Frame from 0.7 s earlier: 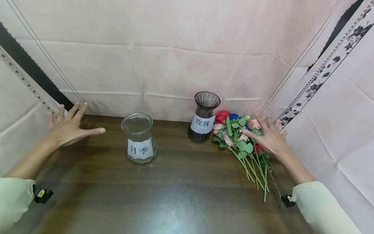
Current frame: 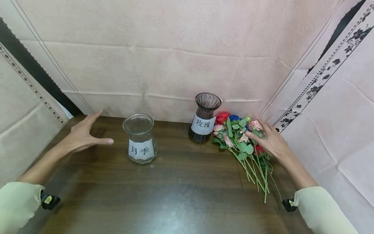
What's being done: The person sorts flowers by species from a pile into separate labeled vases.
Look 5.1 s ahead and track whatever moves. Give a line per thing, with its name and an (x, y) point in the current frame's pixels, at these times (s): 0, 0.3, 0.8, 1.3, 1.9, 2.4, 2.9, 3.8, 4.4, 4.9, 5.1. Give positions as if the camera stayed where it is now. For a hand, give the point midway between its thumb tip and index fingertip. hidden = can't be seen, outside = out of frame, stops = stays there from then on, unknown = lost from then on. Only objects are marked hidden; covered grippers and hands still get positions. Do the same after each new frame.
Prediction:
pink flower stem with two blooms and a bud: (248, 136) (248, 136) (248, 136) (248, 136) (248, 136) (248, 136) (248, 136) (250, 134) (250, 130) (249, 128) (248, 131)
left hand: (105, 125) (115, 132) (124, 140) (127, 144) (131, 145) (131, 146) (134, 147) stops
right hand: (252, 124) (254, 125) (259, 126) (260, 134) (259, 150) (258, 158) (256, 161) (256, 156) (254, 151) (252, 150) (252, 154)

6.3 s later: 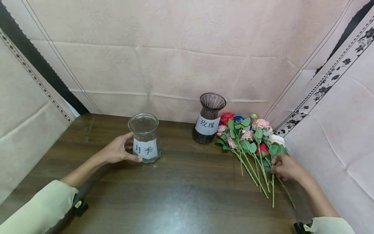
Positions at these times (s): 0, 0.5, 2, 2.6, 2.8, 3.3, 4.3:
pink flower stem with two blooms and a bud: (254, 135) (254, 135) (254, 135) (255, 134) (254, 133) (255, 133) (258, 124)
right hand: (270, 167) (269, 166) (259, 170) (258, 167) (257, 167) (255, 167) (252, 159)

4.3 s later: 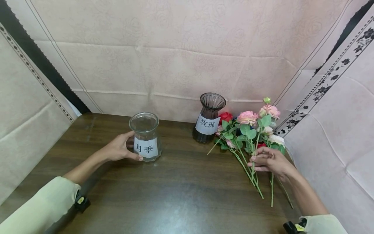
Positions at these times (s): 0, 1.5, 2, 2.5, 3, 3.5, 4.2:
pink flower stem with two blooms and a bud: (258, 124) (260, 100) (254, 94) (249, 92) (243, 94) (233, 97) (226, 96)
right hand: (251, 158) (241, 130) (232, 124) (222, 121) (213, 120) (201, 121) (191, 116)

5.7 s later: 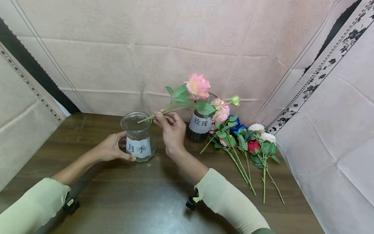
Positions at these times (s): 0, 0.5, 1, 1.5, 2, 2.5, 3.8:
pink flower stem with two blooms and a bud: (196, 102) (180, 103) (169, 103) (176, 104) (162, 94) (158, 110) (149, 112)
right hand: (157, 113) (146, 118) (144, 120) (149, 118) (149, 119) (150, 123) (171, 130)

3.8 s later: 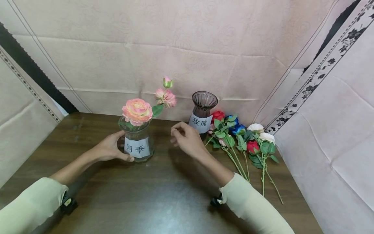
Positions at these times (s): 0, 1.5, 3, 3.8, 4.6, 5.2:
right hand: (170, 130) (201, 121) (235, 131) (252, 141) (261, 160) (259, 161)

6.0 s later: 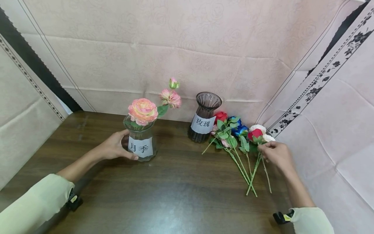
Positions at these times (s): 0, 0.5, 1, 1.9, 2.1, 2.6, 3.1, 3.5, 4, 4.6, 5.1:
red rose with a thin stem: (256, 137) (241, 135) stops
right hand: (258, 149) (243, 144) (255, 151) (256, 163) (259, 162) (261, 162) (261, 172) (257, 172) (257, 170) (255, 167) (254, 164)

